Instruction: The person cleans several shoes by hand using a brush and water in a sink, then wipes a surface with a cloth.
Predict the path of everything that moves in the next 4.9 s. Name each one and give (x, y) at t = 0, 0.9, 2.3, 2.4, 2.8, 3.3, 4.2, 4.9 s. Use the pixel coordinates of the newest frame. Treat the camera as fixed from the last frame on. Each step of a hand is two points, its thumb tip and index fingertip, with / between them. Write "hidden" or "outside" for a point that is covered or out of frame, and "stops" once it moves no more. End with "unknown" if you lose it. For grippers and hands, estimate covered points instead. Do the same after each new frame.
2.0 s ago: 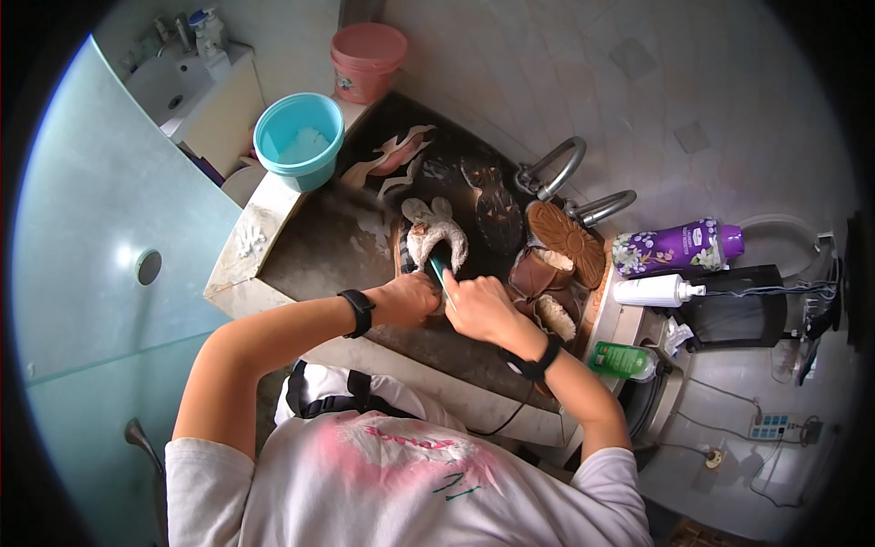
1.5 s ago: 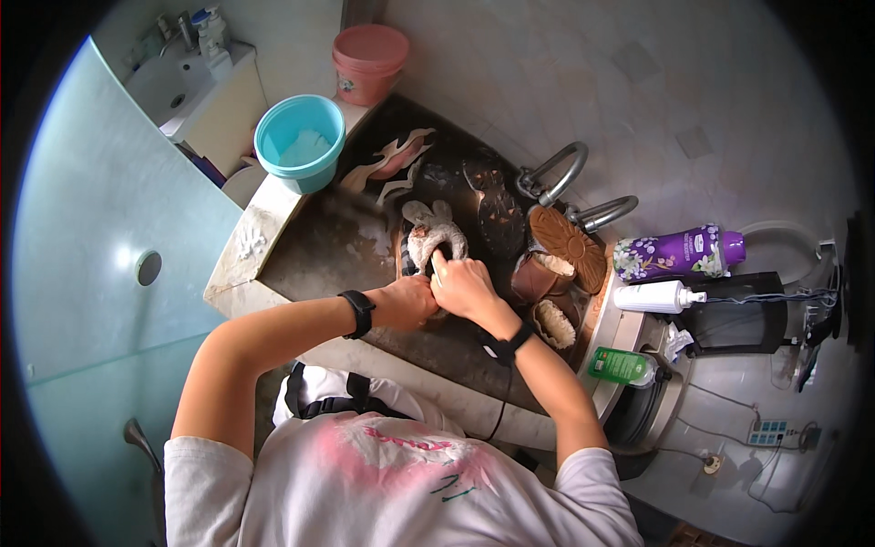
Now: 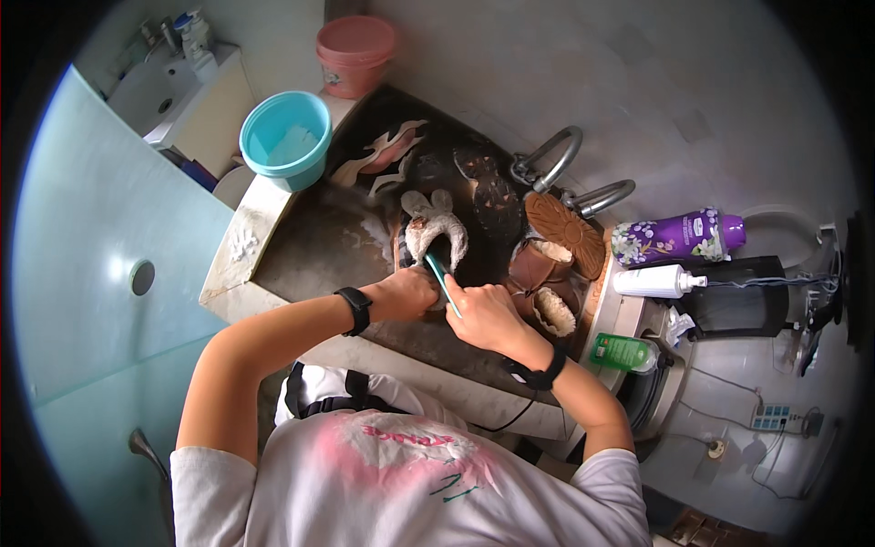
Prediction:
teal scrub brush: (440, 278) hidden (438, 255) (439, 261) (440, 261) (444, 252) hidden hidden
right hand: (453, 307)/(453, 283) (429, 249)/(435, 251) (440, 261)/(442, 272) (443, 275)/(446, 282) (445, 268)/(448, 278) (449, 258)/(450, 270) (443, 244)/(448, 243) (430, 246)/(436, 241)

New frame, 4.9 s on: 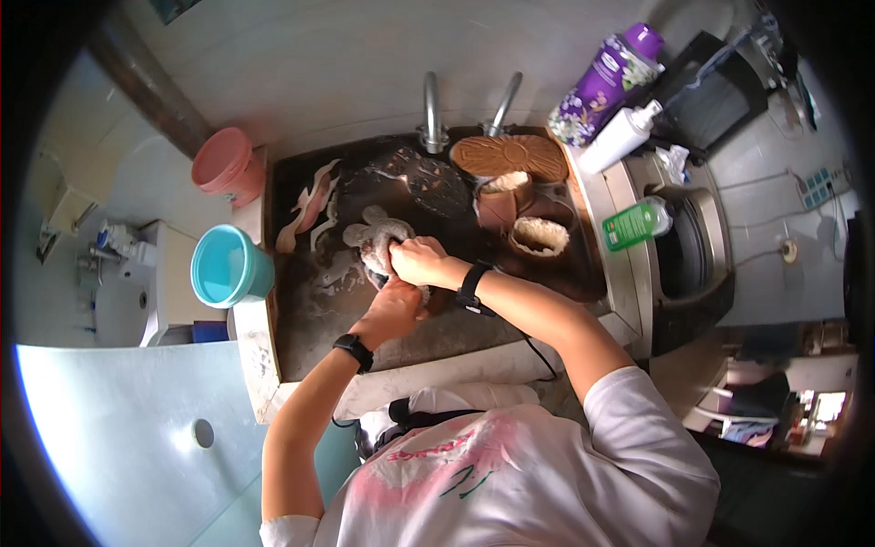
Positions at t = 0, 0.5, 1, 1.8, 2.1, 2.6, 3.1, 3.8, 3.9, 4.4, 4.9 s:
plaid slipper with fluffy bunny: (383, 246) (374, 247) (379, 247) (379, 245) (378, 246) (380, 239) (382, 240) (388, 240) (391, 245) (399, 258) (400, 251)
teal scrub brush: hidden hidden (401, 269) (396, 262) (400, 262) (405, 262) (410, 262) (417, 249) (436, 241) (470, 251) (491, 250)
left hand: (423, 318)/(414, 306) (413, 312)/(414, 303) (415, 310)/(422, 297) (415, 306)/(423, 291) (411, 311)/(416, 297) (410, 308)/(412, 300) (409, 307)/(412, 295) (418, 311)/(418, 284) (409, 311)/(413, 284) (373, 241)/(386, 231) (364, 253)/(376, 231)
right hand: (394, 260)/(398, 252) (392, 268)/(394, 262) (421, 288)/(412, 266) (417, 274)/(416, 267) (402, 271)/(401, 260) (397, 260)/(402, 261) (430, 302)/(420, 275) (438, 262)/(435, 252) (465, 257)/(458, 240) (494, 274)/(487, 256) (512, 273)/(512, 264)

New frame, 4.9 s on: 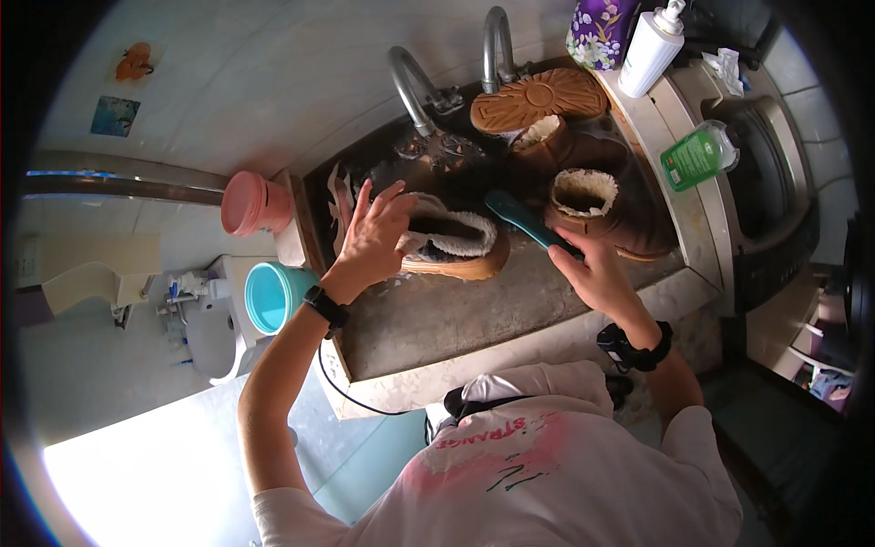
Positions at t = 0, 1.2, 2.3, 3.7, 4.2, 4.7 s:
plaid slipper with fluffy bunny: (437, 238) (430, 277) (414, 279) (415, 268) stops
teal scrub brush: (528, 223) (524, 244) (462, 290) (493, 213) (405, 246) (410, 253)
left hand: (401, 249)/(407, 224) (429, 242)/(404, 252) (422, 275)/(398, 276) (460, 291)/(409, 256) (483, 299)/(445, 258) (479, 311)/(477, 301)
right hand: (554, 248)/(558, 233) (541, 234)/(541, 227) (507, 326)/(481, 287) (514, 221)/(508, 206) (427, 244)/(431, 237) (425, 250)/(430, 246)

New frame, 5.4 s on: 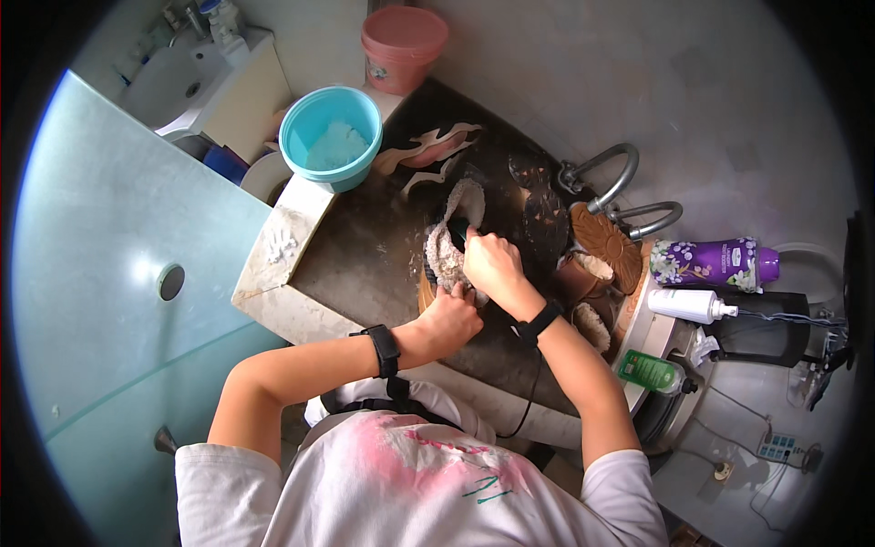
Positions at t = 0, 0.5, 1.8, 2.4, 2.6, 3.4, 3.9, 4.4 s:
left hand: (458, 331)/(458, 321) (458, 322)/(458, 315) (456, 321)/(455, 308) (457, 323)/(458, 306) (460, 317)/(463, 299) (458, 314)/(463, 293) stops
right hand: (477, 250)/(478, 241) (478, 247)/(479, 247) (481, 247)/(483, 246) (483, 249)/(485, 250) (467, 236)/(469, 237) (481, 239)/(482, 238) (479, 234)/(480, 232) (480, 229)/(482, 226)

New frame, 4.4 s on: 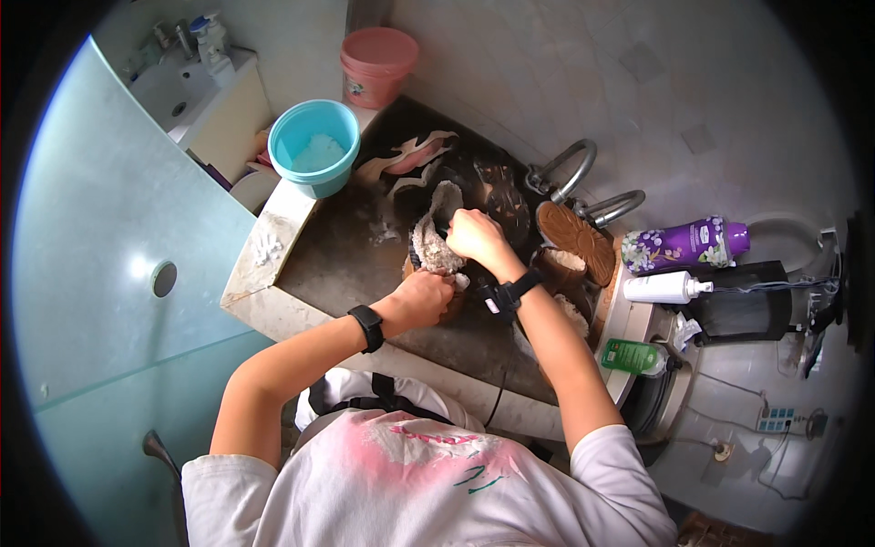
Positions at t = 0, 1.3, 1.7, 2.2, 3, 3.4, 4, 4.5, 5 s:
plaid slipper with fluffy bunny: (433, 248) (435, 240) (435, 242) (445, 248) (429, 258) (427, 264) (444, 255) (450, 236) (447, 236)
teal scrub brush: hidden hidden (450, 235) (474, 227) (524, 287) (512, 277) (518, 290) (502, 296) (513, 263)
left hand: (440, 314)/(447, 293) (443, 309)/(443, 294) (438, 310)/(442, 292) (438, 281)/(445, 275) (461, 270)/(436, 263) (438, 277)/(430, 283) (466, 244)/(460, 251) (446, 199)/(463, 211) (446, 213)/(464, 220)
right hand: (457, 232)/(459, 231) (449, 236)/(452, 235) (461, 241)/(463, 240) (493, 247)/(493, 235) (530, 316)/(531, 303) (520, 304)/(521, 292) (520, 314)/(524, 305) (499, 314)/(507, 316) (511, 302)/(531, 276)

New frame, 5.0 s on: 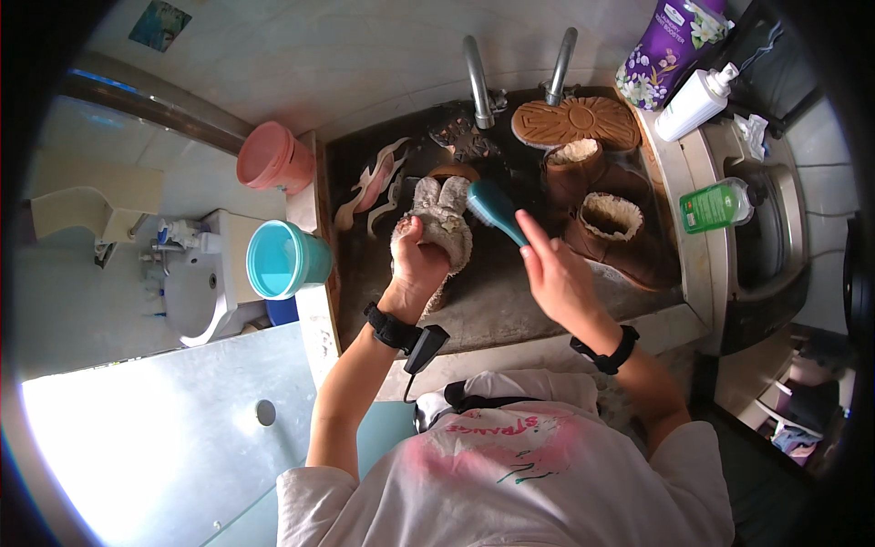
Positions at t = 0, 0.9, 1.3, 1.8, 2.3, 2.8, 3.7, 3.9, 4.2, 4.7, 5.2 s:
plaid slipper with fluffy bunny: (437, 230) (427, 243) (422, 241) (402, 231) (415, 235) (418, 239) (432, 240) (416, 258) (434, 269) (429, 268) (438, 261)
teal scrub brush: (500, 215) (465, 213) (451, 213) (477, 234) (508, 204) (446, 219) (476, 145) (510, 167) (487, 192) (441, 240) (464, 203)
left hand: (419, 214)/(443, 203) (427, 244)/(434, 232) (410, 233)/(416, 240) (394, 227)/(393, 230) (427, 243)/(427, 236) (437, 243)/(431, 241) (450, 247)/(444, 238) (440, 263)/(444, 253) (450, 260)/(464, 269) (449, 258)/(450, 266) (385, 272)/(400, 260)
right hand: (528, 251)/(526, 214) (541, 243)/(557, 235) (472, 233)/(488, 230) (495, 253)/(510, 245) (524, 223)/(542, 230) (466, 233)/(486, 220) (495, 157)/(516, 159) (529, 181)/(550, 188) (534, 234)/(555, 231) (463, 249)/(487, 239) (473, 223)/(483, 206)

